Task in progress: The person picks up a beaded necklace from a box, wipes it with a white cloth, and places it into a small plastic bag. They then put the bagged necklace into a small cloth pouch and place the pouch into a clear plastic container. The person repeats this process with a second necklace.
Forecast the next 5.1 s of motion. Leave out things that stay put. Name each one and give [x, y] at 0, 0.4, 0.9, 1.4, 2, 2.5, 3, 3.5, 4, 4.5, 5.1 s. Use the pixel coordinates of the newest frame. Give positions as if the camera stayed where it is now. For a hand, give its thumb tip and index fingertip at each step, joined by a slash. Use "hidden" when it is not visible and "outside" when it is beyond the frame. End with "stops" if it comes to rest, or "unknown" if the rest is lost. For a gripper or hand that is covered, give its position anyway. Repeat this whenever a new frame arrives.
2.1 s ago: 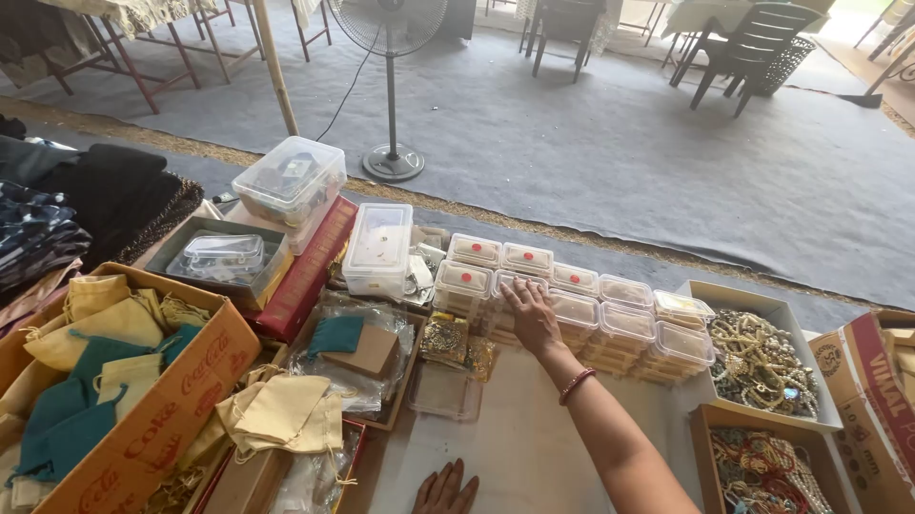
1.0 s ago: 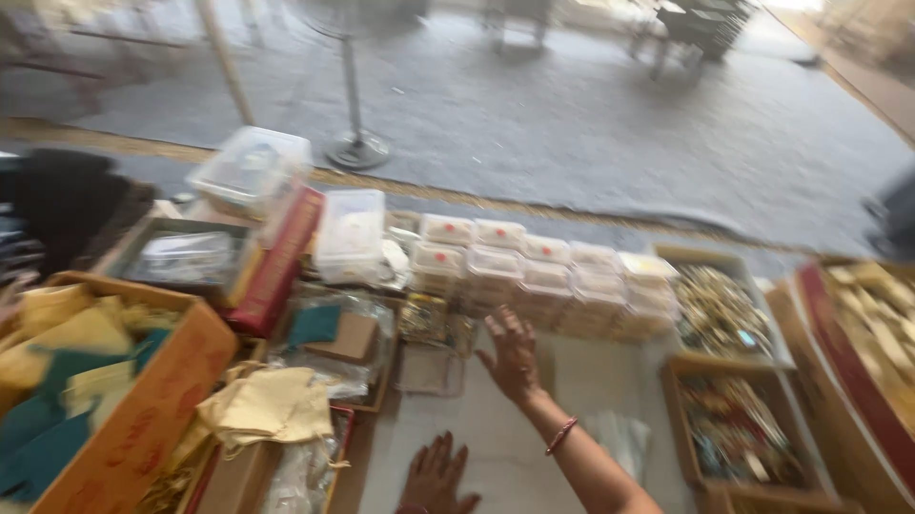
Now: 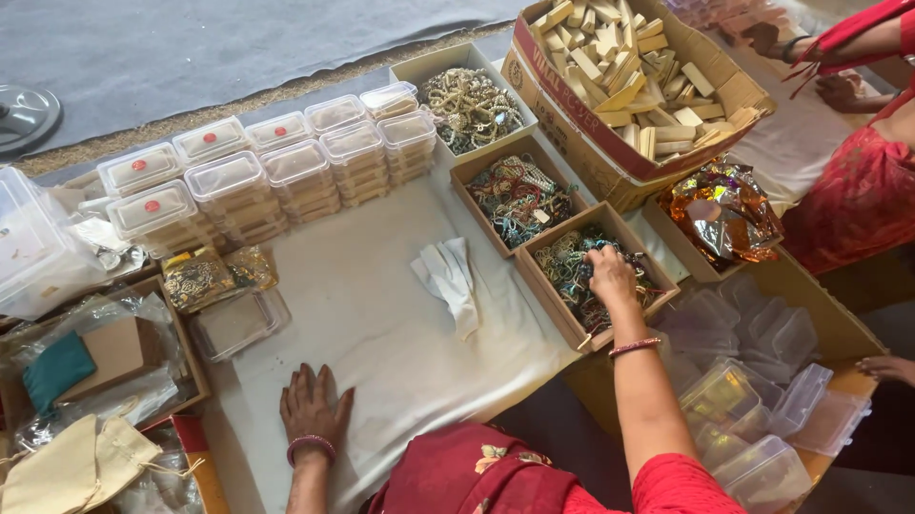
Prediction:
dark beaded necklace: hidden hidden hidden hidden hidden hidden hidden [606, 259] [570, 252] [380, 335] [358, 363]
white wiping cloth: [449, 281] [449, 281] [449, 281] [449, 281] [449, 281] [449, 281] [449, 281] [449, 281] [449, 281] [449, 281] [400, 277]
left hand: [351, 390]/[321, 365] [350, 390]/[321, 366] [350, 393]/[321, 367] [352, 387]/[321, 362] [352, 392]/[322, 367] [354, 394]/[325, 369] [353, 393]/[322, 368] [348, 392]/[319, 366] [382, 375]/[363, 351] [354, 351]/[348, 352] [303, 403]/[287, 396]
right hand: [591, 279]/[589, 262] [648, 193]/[647, 191] [581, 297]/[559, 292] [566, 254]/[573, 233] [617, 268]/[624, 252] [595, 257]/[599, 254] [622, 243]/[630, 230] [613, 237]/[621, 238] [589, 187]/[589, 185] [413, 285]/[408, 285] [415, 300]/[406, 288]

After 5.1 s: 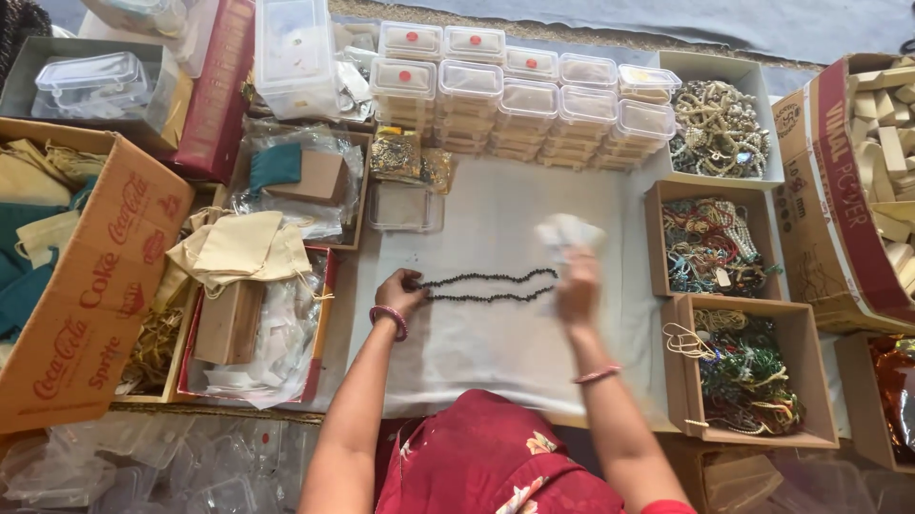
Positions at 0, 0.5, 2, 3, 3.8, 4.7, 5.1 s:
dark beaded necklace: [486, 287] [481, 285] [470, 287] [509, 280] [508, 284] [500, 283] [499, 281]
white wiping cloth: [569, 237] [543, 262] [519, 258] [585, 249] [594, 242] [558, 235] [495, 265]
left hand: [428, 290]/[418, 277] [423, 290]/[422, 281] [430, 282]/[420, 280] [443, 280]/[434, 278] [440, 282]/[433, 280] stops
right hand: [573, 265]/[570, 250] [567, 296]/[550, 273] [521, 304]/[525, 275] [594, 292]/[579, 268] [603, 293]/[593, 261] [566, 277]/[559, 255] [526, 297]/[508, 278]

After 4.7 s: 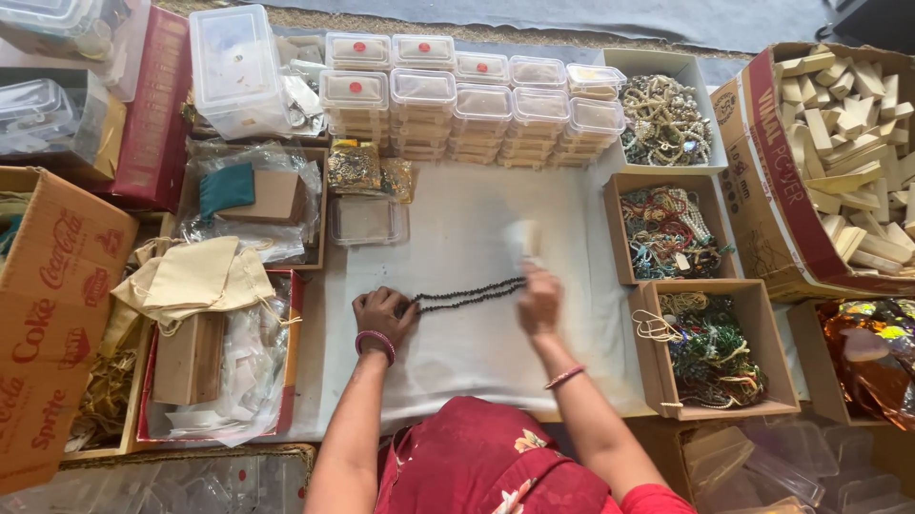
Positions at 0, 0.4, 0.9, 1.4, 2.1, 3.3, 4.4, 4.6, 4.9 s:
dark beaded necklace: [469, 296] [468, 294] [462, 287] [460, 285] [457, 295] [449, 313] [442, 315] [451, 316] [436, 292]
white wiping cloth: [522, 243] [462, 278] [456, 256] [522, 263] [500, 259] [575, 283] stops
left hand: [416, 306]/[407, 306] [412, 306]/[403, 303] [406, 305]/[416, 298] [410, 303]/[405, 298] [411, 301]/[407, 298] [432, 279]/[449, 305] [440, 286]/[438, 301] [448, 294]/[451, 309] [435, 301]/[441, 281]
right hand: [534, 283]/[525, 261] [497, 307]/[477, 289] [489, 297]/[462, 274] [551, 305]/[530, 282] [535, 296]/[512, 271] [451, 300]/[452, 296] [443, 316]/[440, 304] [461, 291]/[466, 286] [449, 318]/[452, 307]

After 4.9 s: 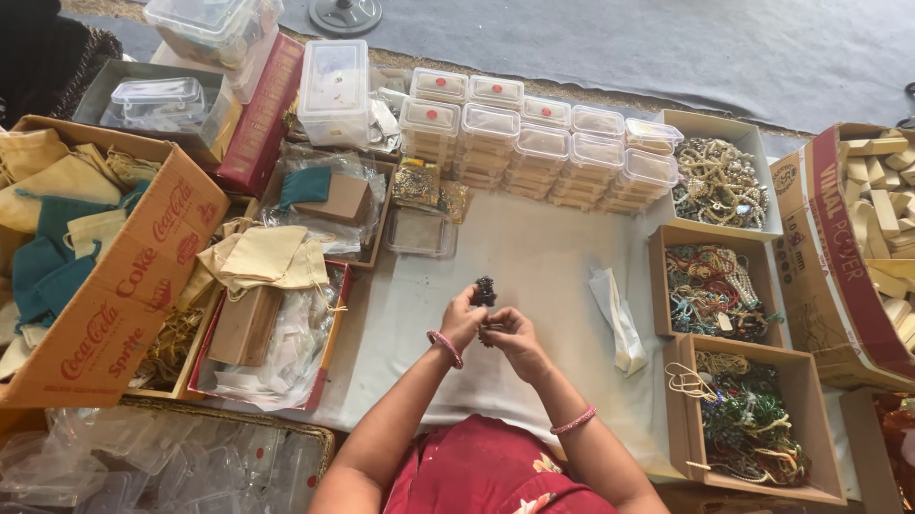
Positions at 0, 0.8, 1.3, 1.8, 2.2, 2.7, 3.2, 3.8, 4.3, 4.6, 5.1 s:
dark beaded necklace: [485, 300] [500, 321] [511, 326] [528, 335] [529, 337] [527, 340] [527, 344] [524, 343] [524, 344] [526, 342] [513, 343]
small clear plastic bag: hidden hidden hidden hidden hidden hidden hidden hidden hidden [311, 291] [415, 303]
left hand: [482, 308]/[490, 291] [500, 333]/[494, 322] [506, 333]/[509, 316] [311, 316]/[303, 308] [313, 312]/[308, 310] [329, 294]/[321, 287] [320, 297]/[317, 290] [329, 287]/[322, 285] [316, 286]/[312, 289] [306, 286]/[303, 288] [392, 292]/[384, 285]
right hand: [493, 327]/[497, 317] [517, 309]/[494, 305] [515, 308]/[496, 302] [542, 321]/[522, 316] [543, 321]/[523, 318] [541, 322]/[522, 322] [541, 325]/[521, 324] [540, 324]/[521, 324] [539, 323]/[520, 324] [539, 323]/[521, 323] [521, 325]/[504, 326]

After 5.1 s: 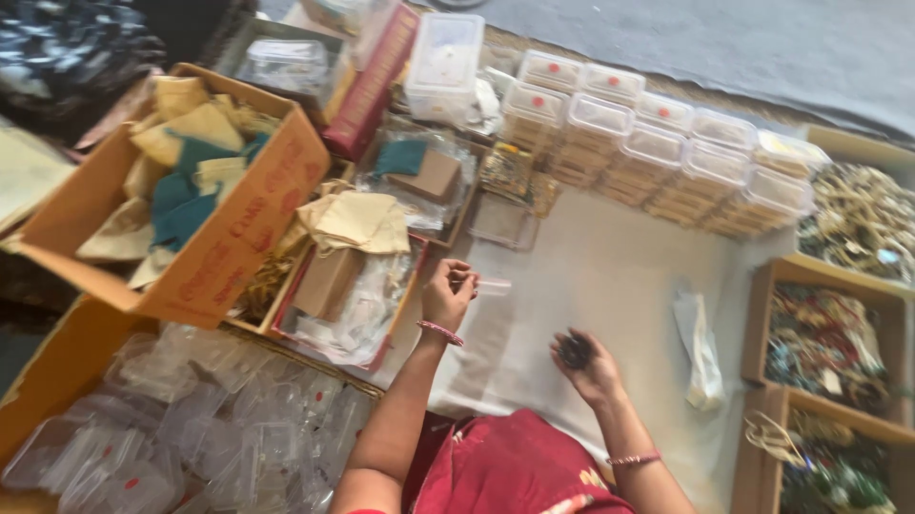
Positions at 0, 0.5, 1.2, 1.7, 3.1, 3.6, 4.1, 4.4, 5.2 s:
dark beaded necklace: [576, 350] [567, 355] [563, 363] [585, 327] [557, 316] [555, 315] [547, 316] [549, 314] [569, 353]
small clear plastic bag: [489, 288] [558, 306] [560, 346] [551, 331] [554, 318] [552, 317] [548, 316] [550, 313] [576, 351]
left hand: [469, 274]/[463, 265] [554, 336]/[555, 324] [564, 386]/[577, 317] [556, 333]/[555, 314] [569, 332]/[555, 276] [560, 328]/[563, 279] [562, 328]/[547, 263] [577, 331]/[536, 265] [348, 222]/[353, 218]
right hand: [589, 334]/[571, 330] [571, 329]/[568, 333] [561, 342]/[554, 339] [561, 329]/[567, 323] [552, 324]/[557, 302] [553, 324]/[558, 302] [582, 315]/[581, 306] [547, 339]/[566, 301] [588, 352]/[582, 346]

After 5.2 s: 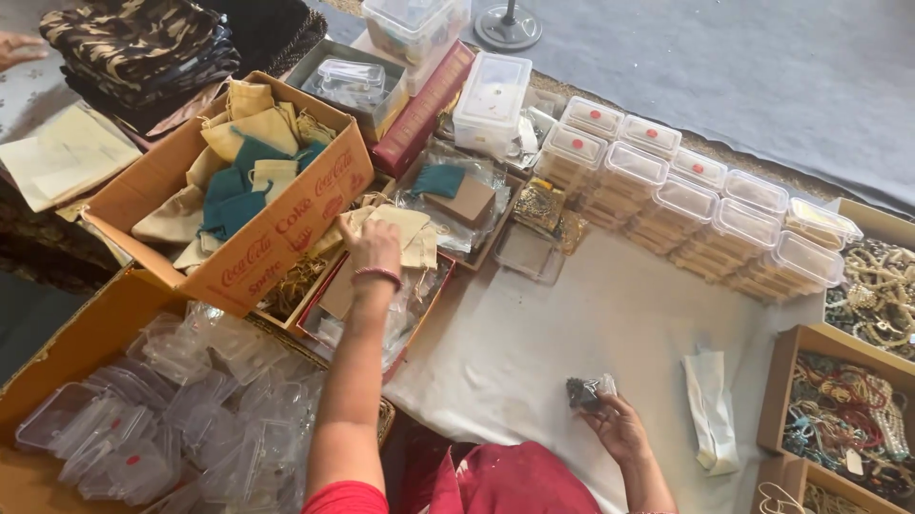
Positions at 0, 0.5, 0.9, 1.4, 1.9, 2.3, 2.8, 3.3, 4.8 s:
dark beaded necklace: [583, 391] [584, 397] [588, 396] [587, 392] [594, 378] [580, 390] [581, 378] [590, 377] [558, 361]
small clear plastic bag: [590, 390] [590, 395] [595, 394] [593, 390] [596, 377] [580, 390] [581, 378] [590, 377] [558, 361]
beige drawstring pouch: [400, 228] [400, 228] [404, 226] [521, 264] [561, 329] [574, 326] [574, 326] [574, 326] [602, 336]
left hand: [387, 235]/[392, 231] [372, 228]/[374, 233] [378, 234]/[377, 235] [533, 304]/[529, 302] [564, 362]/[567, 358] [569, 369]/[580, 360] [565, 371]/[586, 360] [574, 376]/[592, 365] [565, 368]/[570, 346]
right hand: [603, 392]/[596, 385] [605, 394]/[597, 387] [608, 393]/[600, 386] [608, 388]/[600, 379] [607, 390]/[614, 364] [581, 388]/[586, 384] [588, 369]/[598, 369] [578, 375]/[598, 365] [582, 358]/[592, 346]

